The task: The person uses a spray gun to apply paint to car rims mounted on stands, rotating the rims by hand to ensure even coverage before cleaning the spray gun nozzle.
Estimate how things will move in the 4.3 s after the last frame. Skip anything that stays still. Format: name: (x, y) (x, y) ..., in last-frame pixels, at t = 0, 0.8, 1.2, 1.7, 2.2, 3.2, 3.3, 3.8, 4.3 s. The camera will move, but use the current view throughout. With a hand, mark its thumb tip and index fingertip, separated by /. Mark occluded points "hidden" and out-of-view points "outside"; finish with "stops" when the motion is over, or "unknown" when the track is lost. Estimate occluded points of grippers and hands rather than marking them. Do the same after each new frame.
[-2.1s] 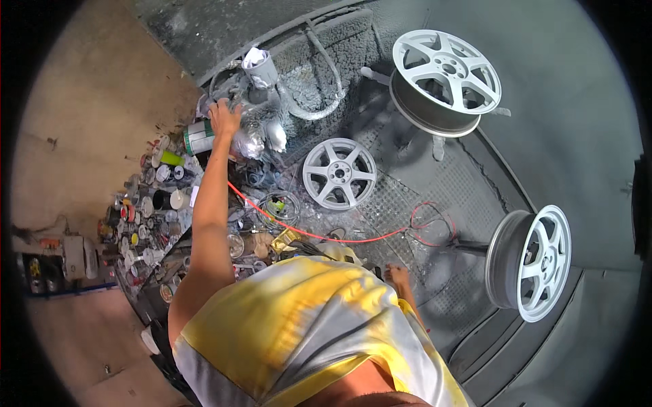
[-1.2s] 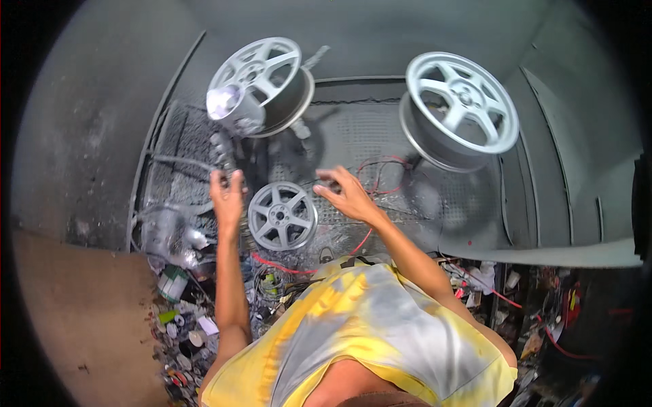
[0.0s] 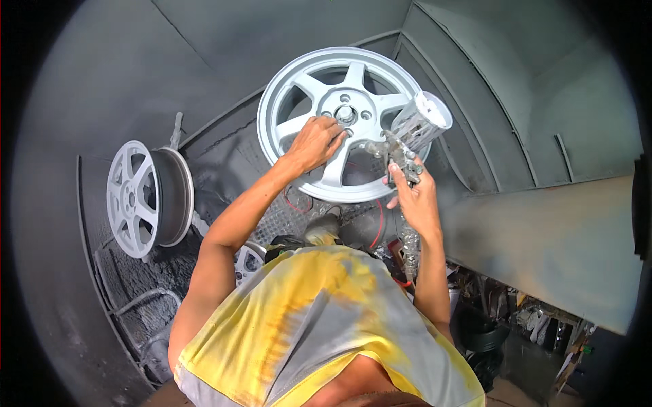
paint spray gun with cup: (404, 151) (392, 103) (451, 144) (450, 206) (402, 258) (393, 280) (405, 275) (393, 283) (433, 281)
folded white paper strainer: (434, 109) (426, 67) (494, 126) (498, 193) (438, 241) (433, 264) (446, 264) (431, 268) (475, 278)
red air hose: (381, 222) (376, 156) (389, 210) (397, 235) (369, 243) (355, 255) (368, 267) (356, 255) (384, 277)
left hand: (344, 136)/(340, 134) (331, 85)/(315, 69) (393, 80)/(382, 66) (418, 150)/(422, 131) (370, 187)/(374, 170) (332, 166)/(330, 175) (307, 155)/(303, 166) (350, 174)/(337, 177) (351, 165)/(340, 170)
right hand: (394, 164)/(392, 157) (386, 114)/(383, 113) (443, 149)/(440, 149) (439, 219)/(437, 211) (391, 266)/(395, 259) (384, 291)/(391, 279) (392, 286)/(399, 276) (382, 292)/(387, 283) (419, 289)/(424, 282)

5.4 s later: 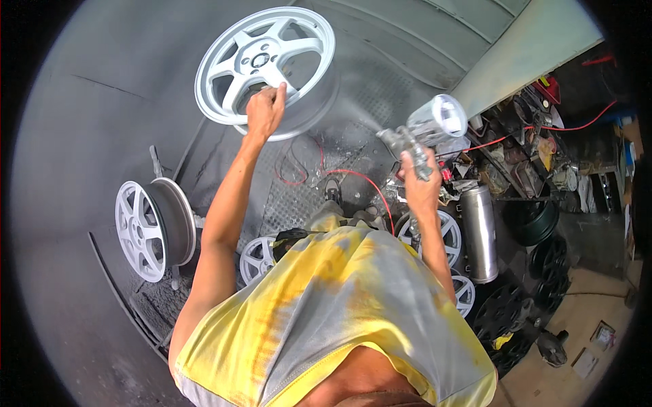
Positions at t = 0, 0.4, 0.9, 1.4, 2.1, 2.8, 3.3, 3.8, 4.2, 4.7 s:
paint spray gun with cup: (413, 142) (390, 156) (407, 138) (423, 135) (421, 126) (426, 129) (419, 118) (401, 134) (398, 122) (328, 55)
white six-spoke car rim: (265, 67) (263, 67) (266, 67) (266, 67) (264, 69) (265, 69) (266, 68) (270, 70) (270, 70) (239, 55)
folded white paper strainer: (449, 115) (421, 118) (442, 109) (459, 109) (460, 101) (465, 107) (460, 94) (433, 104) (431, 88) (360, 15)
red air hose: (372, 183) (351, 163) (375, 167) (374, 178) (375, 177) (374, 178) (370, 176) (358, 165) (341, 144) (283, 120)
left hand: (285, 85)/(280, 99) (278, 83)/(279, 99) (231, 87)/(234, 111) (260, 87)/(264, 103) (246, 90)/(251, 108) (224, 83)/(225, 100) (220, 79)/(217, 98) (222, 68)/(213, 87) (229, 57)/(220, 75) (261, 75)/(257, 78)
right hand: (404, 156)/(410, 149) (381, 171)/(385, 161) (397, 153)/(400, 147) (413, 148)/(417, 142) (410, 140)/(416, 134) (414, 145)/(420, 139) (409, 135)/(414, 130) (392, 148)/(396, 147) (393, 137)/(395, 134) (325, 65)/(329, 67)

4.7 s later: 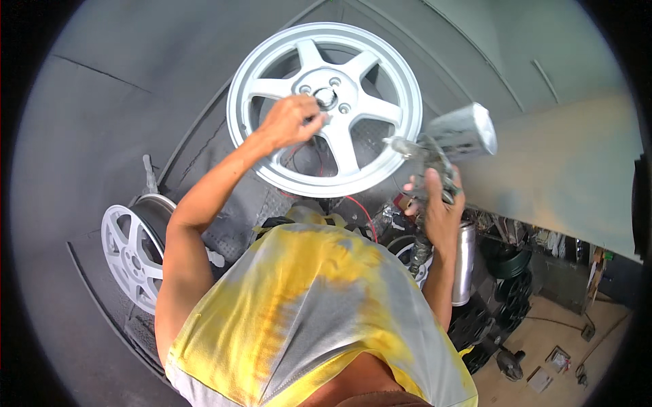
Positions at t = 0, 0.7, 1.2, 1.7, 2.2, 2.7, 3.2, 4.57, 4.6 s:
paint spray gun with cup: (433, 153) (405, 78) (427, 114) (451, 107) (478, 117) (398, 149) (266, 66) (488, 133) (490, 131)
white six-spoke car rim: (324, 106) (315, 105) (322, 118) (320, 158) (323, 103) stops
folded white paper strainer: (485, 128) (450, 28) (472, 49) (485, 37) (530, 49) (429, 52) outside (545, 71) (548, 69)
red air hose: (365, 212) (365, 213) (384, 239) (403, 271) (403, 275) (374, 285) (367, 238) (392, 258) (393, 258)
left hand: (321, 118)/(313, 117) (281, 90)/(269, 73) (301, 143)/(272, 129) (384, 212)/(378, 198) (297, 177)/(302, 174) (289, 173)/(293, 170) (275, 170)/(280, 169) (337, 182)/(338, 183) (339, 182)/(341, 182)
right hand: (431, 170)/(427, 163) (404, 94)/(401, 93) (427, 135)/(420, 132) (441, 127)/(443, 123) (463, 139)/(463, 128) (400, 179)/(395, 170) (259, 90)/(284, 86) (480, 161)/(474, 149) (481, 156)/(475, 146)

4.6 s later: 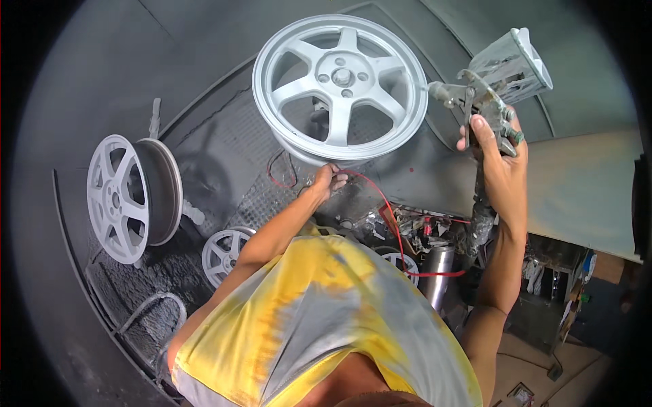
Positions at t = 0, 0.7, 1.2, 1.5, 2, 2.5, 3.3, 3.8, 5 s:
paint spray gun with cup: (485, 100) (464, 87) (468, 110) (457, 83) (469, 137) (484, 148) (487, 147) (491, 144) (503, 158)
folded white paper strainer: (531, 55) (501, 29) (501, 58) (505, 32) (513, 87) (533, 117) (539, 126) (542, 126) (549, 135)
red air hose: (389, 208) (388, 201) (384, 204) (376, 209) (396, 208) (376, 212) (382, 204) (393, 205) (389, 197)
left hand: (334, 168)/(336, 168) (341, 167)/(342, 169) (344, 170)/(345, 168) (346, 167)/(348, 169) (349, 169)/(350, 169) (333, 170)/(334, 170) (257, 117)/(271, 124) (270, 143)/(295, 142) (209, 102)/(227, 106)
right hand: (477, 117)/(472, 113) (458, 107)/(457, 104) (465, 129)/(463, 130) (452, 104)/(446, 100) (460, 156)/(459, 152) (475, 160)/(472, 156) (473, 163)/(472, 155) (479, 154)/(477, 151) (496, 173)/(491, 169)

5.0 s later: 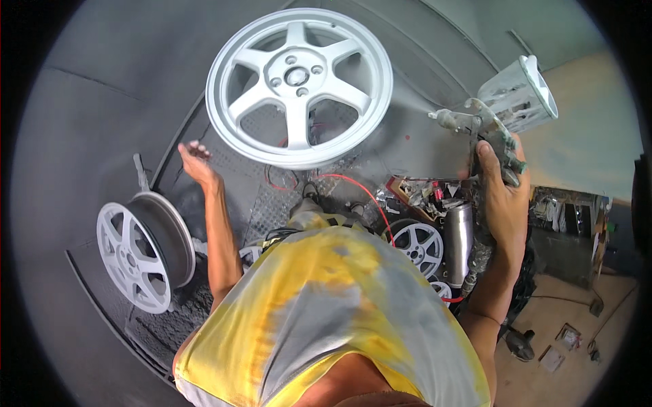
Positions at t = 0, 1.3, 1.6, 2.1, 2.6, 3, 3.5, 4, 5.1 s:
paint spray gun with cup: (491, 122) (486, 72) (489, 94) (414, 146) (363, 119) (278, 93) (318, 84) (283, 132) (285, 119)
white six-spoke car rim: (298, 85) (298, 85) (298, 85) (298, 85) (305, 80) (300, 81) (268, 88) (234, 99) (279, 88)
folded white paper strainer: (539, 84) (541, 41) (534, 53) (457, 61) (407, 25) (305, 9) (375, 9) (315, 50) (323, 34)
red air hose: (374, 199) (376, 209) (374, 210) (402, 232) (322, 229) (276, 207) (270, 206) (275, 229) (263, 208)
left hand: (178, 146)/(198, 143) outside (426, 366)/(441, 357) (346, 200)/(351, 215) (244, 146)/(260, 147) (237, 122)/(253, 127) (269, 150)/(278, 152) (333, 183)/(340, 186) (264, 151)/(270, 148)
right hand: (486, 144)/(481, 138) (477, 84)/(471, 81) (491, 111)/(483, 110) (410, 177)/(407, 160) (356, 148)/(357, 136) (265, 123)/(279, 115) (299, 107)/(320, 95) (272, 157)/(284, 143) (275, 145)/(284, 141)

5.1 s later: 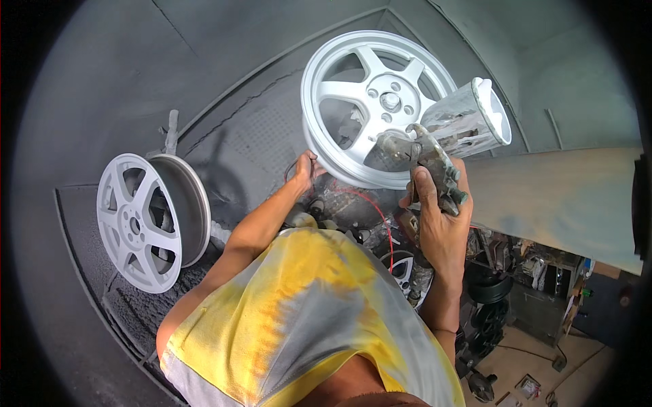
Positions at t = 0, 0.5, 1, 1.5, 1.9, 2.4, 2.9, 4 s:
paint spray gun with cup: (433, 151) (439, 88) (515, 129) (463, 270) (446, 340) (420, 384) (405, 393) (370, 345)
folded white paper strainer: (492, 109) (492, 45) (558, 113) (489, 271) (459, 346) outside outside (368, 356)
red air hose: (383, 217) (386, 220) (417, 225) (417, 262) (419, 329) (386, 386) (393, 380) (353, 331)
left hand: (315, 154)/(320, 153) (329, 167)/(335, 166) (344, 199)/(350, 199) (447, 274)/(449, 272) (439, 348)/(434, 343) (411, 388)/(412, 383) (402, 393)/(398, 389) (370, 346)/(366, 342)
right hand: (421, 168)/(419, 166) (428, 104)/(428, 106) (503, 133)/(501, 130) (448, 279)/(468, 274) (443, 396)/(448, 398) outside outside (331, 336)/(328, 335)

